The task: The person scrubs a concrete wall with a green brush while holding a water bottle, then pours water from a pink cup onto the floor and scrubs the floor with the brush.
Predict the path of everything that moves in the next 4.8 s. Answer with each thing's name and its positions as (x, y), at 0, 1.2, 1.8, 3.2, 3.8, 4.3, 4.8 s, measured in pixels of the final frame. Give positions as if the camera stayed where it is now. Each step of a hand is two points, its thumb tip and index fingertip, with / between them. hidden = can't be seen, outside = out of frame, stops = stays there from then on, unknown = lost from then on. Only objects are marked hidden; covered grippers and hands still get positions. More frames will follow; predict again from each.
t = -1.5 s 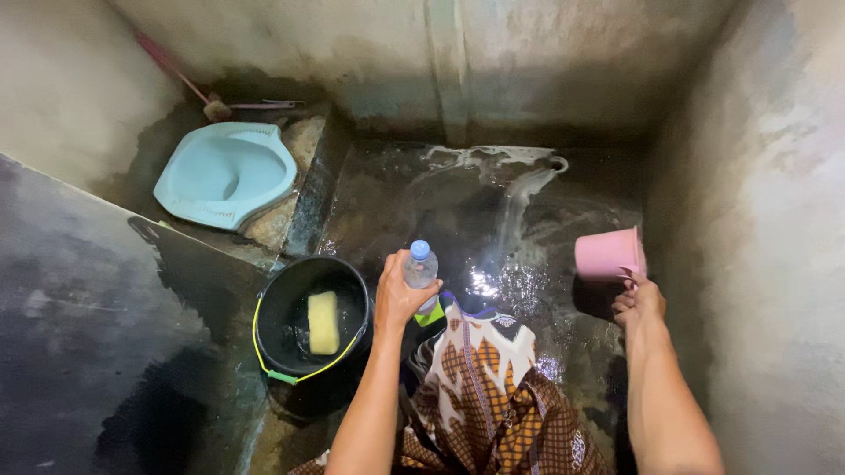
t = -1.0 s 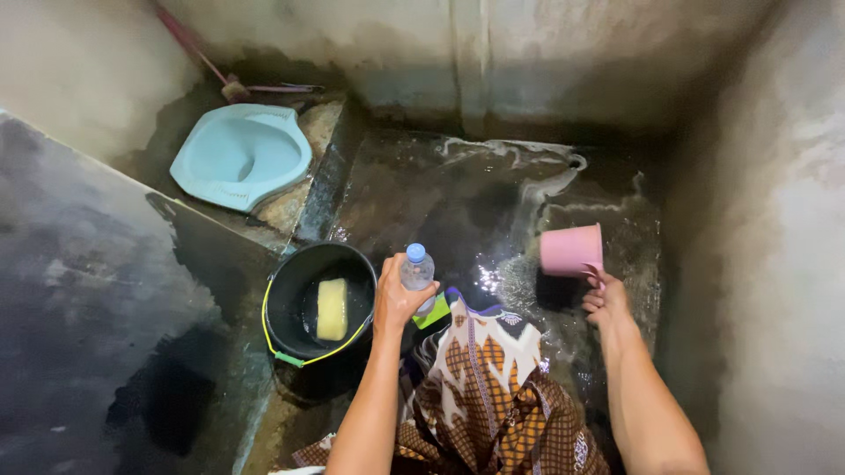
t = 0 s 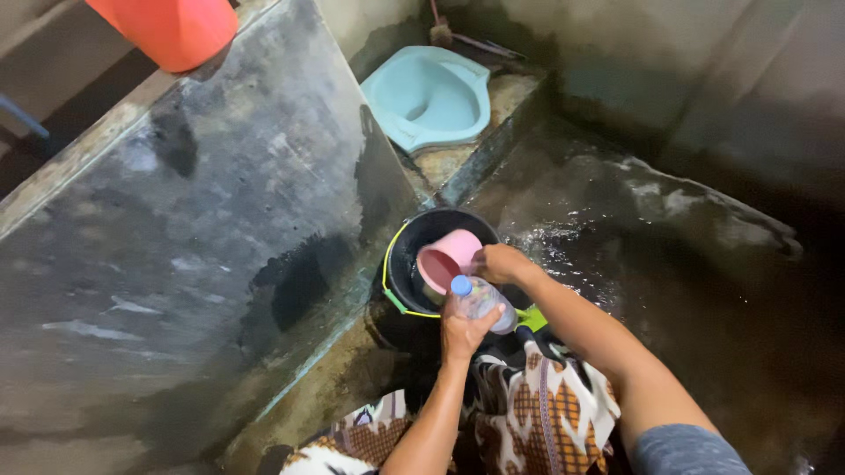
clear plastic bottle with blue cap: (482, 303) (492, 297) (500, 290) (453, 298) (407, 316) (296, 373) (307, 408)
pink plastic dipper cup: (450, 260) (540, 228) (643, 142) hidden (463, 285) (450, 269) (450, 269)
lime green T-shaped scrub brush: (531, 318) (525, 316) (534, 312) (499, 317) (446, 356) (336, 412) (354, 430)
left hand: (502, 309)/(484, 290) (511, 303)/(485, 278) (521, 298)/(495, 273) (476, 302)/(443, 270) (430, 325)/(407, 290) (324, 376)/(271, 345) (330, 419)/(310, 393)
right hand: (474, 268)/(474, 260) (563, 260)/(552, 257) (604, 203)/(617, 185) (443, 243)/(445, 236) (426, 286)/(427, 285) (317, 331)/(325, 345) (324, 370)/(331, 375)

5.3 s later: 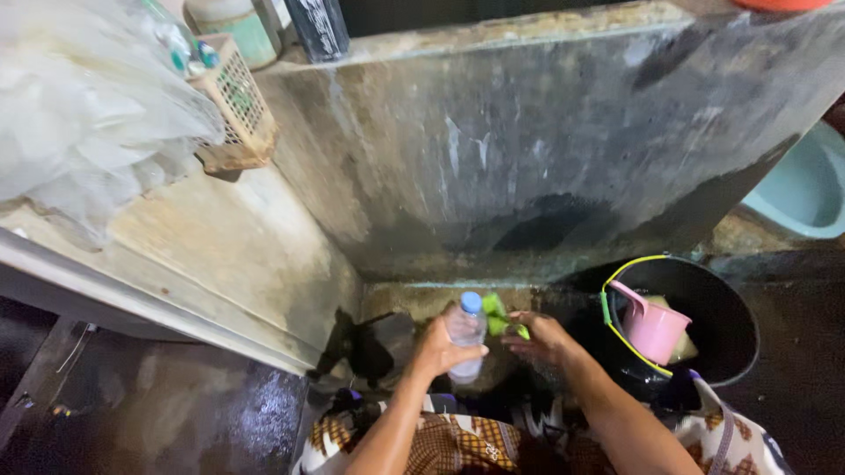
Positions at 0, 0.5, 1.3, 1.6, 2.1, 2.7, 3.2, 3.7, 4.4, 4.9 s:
clear plastic bottle with blue cap: (466, 336) (448, 341) (558, 358) (635, 381) (718, 427) (795, 397) (816, 374) outside (826, 356) (807, 367)
lime green T-shaped scrub brush: (499, 319) (521, 313) (570, 272) (656, 261) outside (841, 467) outside (835, 401) outside outside
left hand: (485, 353)/(471, 311) (468, 349)/(428, 303) (591, 369)/(566, 327) (673, 398)/(639, 341) (755, 446)/(724, 377) (831, 422)/(800, 367) (827, 390)/(832, 352) outside (825, 377)/(828, 329) (813, 387)/(801, 344)
right hand: (518, 319)/(509, 316) (546, 351)/(548, 351) (610, 314)/(607, 306) (690, 328)/(686, 318) outside outside outside (828, 452)/(814, 448) outside/(842, 421) (827, 407)/(841, 394)

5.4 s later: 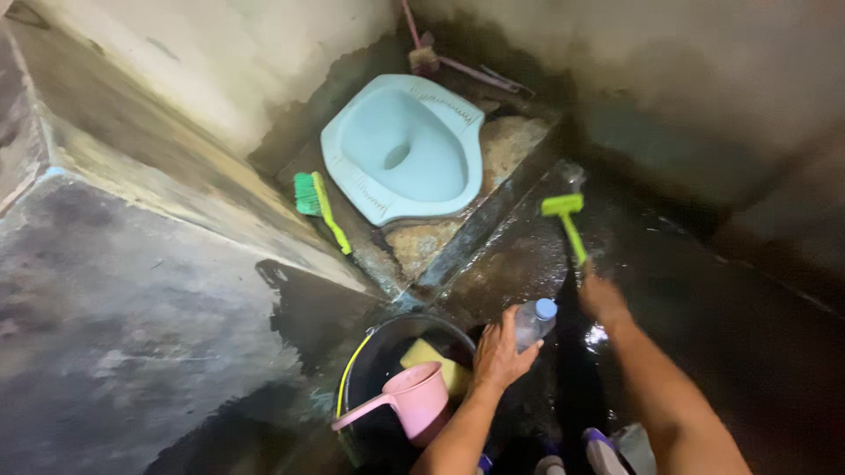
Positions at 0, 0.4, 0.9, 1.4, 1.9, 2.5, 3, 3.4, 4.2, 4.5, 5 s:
clear plastic bottle with blue cap: (528, 327) (534, 332) (532, 329) (535, 328) (533, 333) (537, 325) (536, 342) (526, 359) (530, 358) stops
lime green T-shaped scrub brush: (566, 218) (561, 241) (602, 226) (582, 188) (605, 207) (638, 303) (697, 264) (712, 291) (746, 352) (753, 327) (695, 335)
left hand: (540, 342)/(515, 301) (541, 348)/(521, 307) (537, 346)/(520, 304) (543, 344)/(522, 303) (537, 349)/(523, 308) (538, 346)/(526, 304) (532, 364)/(527, 319) (519, 380)/(517, 335) (523, 380)/(520, 337) stops
right hand: (587, 285)/(590, 254) (588, 317)/(589, 291) (614, 304)/(619, 276) (589, 237)/(593, 222) (621, 272)/(627, 248) (656, 403)/(663, 365) (732, 321)/(739, 337) (695, 369)/(695, 370) (724, 447)/(751, 415) (753, 419)/(762, 387) (693, 428)/(700, 394)

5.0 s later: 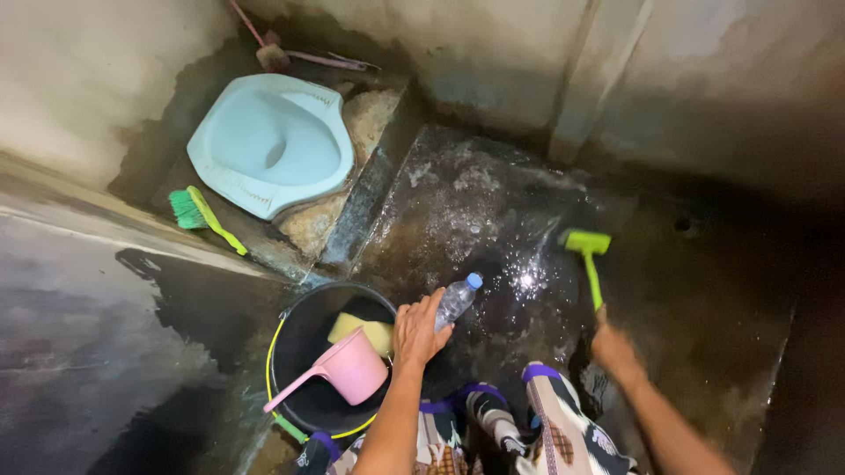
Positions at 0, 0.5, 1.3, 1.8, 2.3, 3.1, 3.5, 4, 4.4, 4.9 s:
clear plastic bottle with blue cap: (453, 303) (453, 307) (457, 315) (449, 324) (443, 333) (440, 317) (445, 297) stops
lime green T-shaped scrub brush: (589, 255) (594, 187) (549, 185) (525, 253) (509, 193) (427, 206) (459, 126) (475, 224) (493, 152) (507, 219)
left hand: (450, 329)/(440, 289) (449, 338)/(439, 295) (452, 339)/(441, 297) (452, 344)/(437, 302) (448, 352)/(434, 307) (452, 338)/(430, 296) (457, 326)/(435, 287) (452, 318)/(438, 279) (453, 323)/(437, 283) (450, 322)/(432, 282)
right hand: (603, 333)/(604, 304) (595, 251)/(604, 230) (562, 245)/(567, 216) (556, 327)/(554, 293) (529, 262)/(533, 230) (484, 254)/(468, 233) (483, 176)/(483, 158) (522, 300)/(514, 261) (514, 191)/(519, 188) (545, 299)/(543, 263)

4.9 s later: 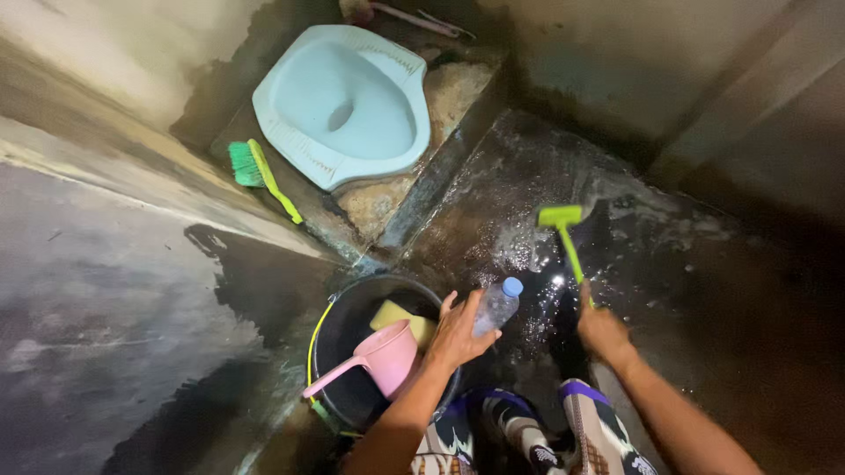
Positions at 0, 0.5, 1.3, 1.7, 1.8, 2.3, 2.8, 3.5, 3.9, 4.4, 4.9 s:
clear plastic bottle with blue cap: (492, 309) (493, 324) (501, 334) (503, 339) (500, 340) (498, 336) (505, 343) (498, 334) stops
lime green T-shaped scrub brush: (562, 228) (573, 205) (586, 248) (615, 183) (627, 200) (610, 279) (595, 179) (754, 274) (659, 280) (736, 251) (701, 312)
left hand: (498, 335)/(483, 290) (502, 349)/(485, 303) (501, 361)/(489, 317) (499, 365)/(490, 322) (498, 365)/(490, 321) (497, 363)/(488, 320) (500, 371)/(493, 326) (496, 360)/(488, 318) (493, 356)/(485, 314) (491, 357)/(486, 317) (499, 356)/(485, 310)
right hand: (592, 319)/(595, 280) (599, 266)/(601, 245) (617, 331)/(617, 298) (637, 242)/(637, 232) (651, 266)/(653, 241) (638, 376)/(638, 335) (610, 225)/(612, 219) (729, 328)/(737, 321) (650, 376)/(665, 346) (710, 310)/(735, 284) (681, 407)/(706, 373)

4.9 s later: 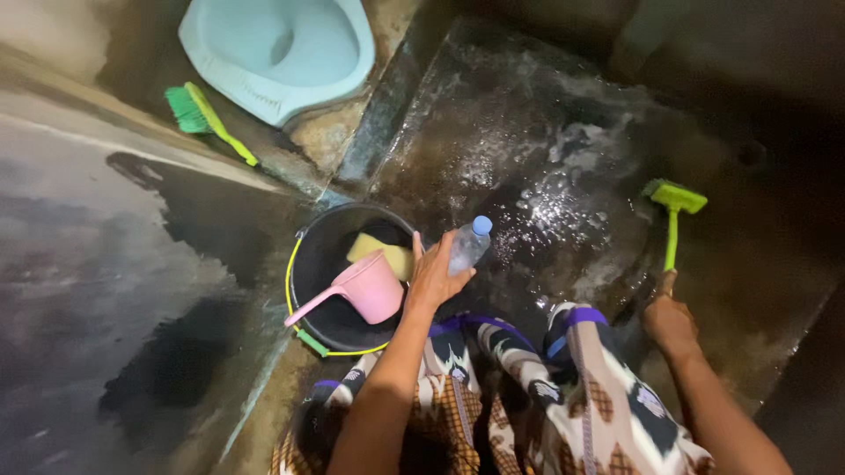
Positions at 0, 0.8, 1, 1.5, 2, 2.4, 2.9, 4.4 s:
clear plastic bottle with blue cap: (466, 248) (445, 238) (430, 232) (429, 251) (424, 268) (425, 283) (391, 300) (247, 472)
lime green T-shaped scrub brush: (675, 210) (620, 148) (577, 192) (550, 160) (491, 225) (493, 143) (480, 223) (317, 375)
left hand: (472, 271)/(455, 229) (462, 260)/(422, 219) (448, 256)/(408, 217) (449, 272)/(420, 232) (444, 289)/(411, 252) (444, 304)/(416, 266) (413, 321)/(366, 279) (283, 473)/(224, 470)
right hand: (655, 302)/(679, 268) (619, 238)/(638, 197) (593, 293)/(603, 248) (585, 239)/(581, 200) (547, 301)/(532, 262) (528, 197)/(522, 170) (517, 269)/(528, 258) (354, 376)/(355, 367)

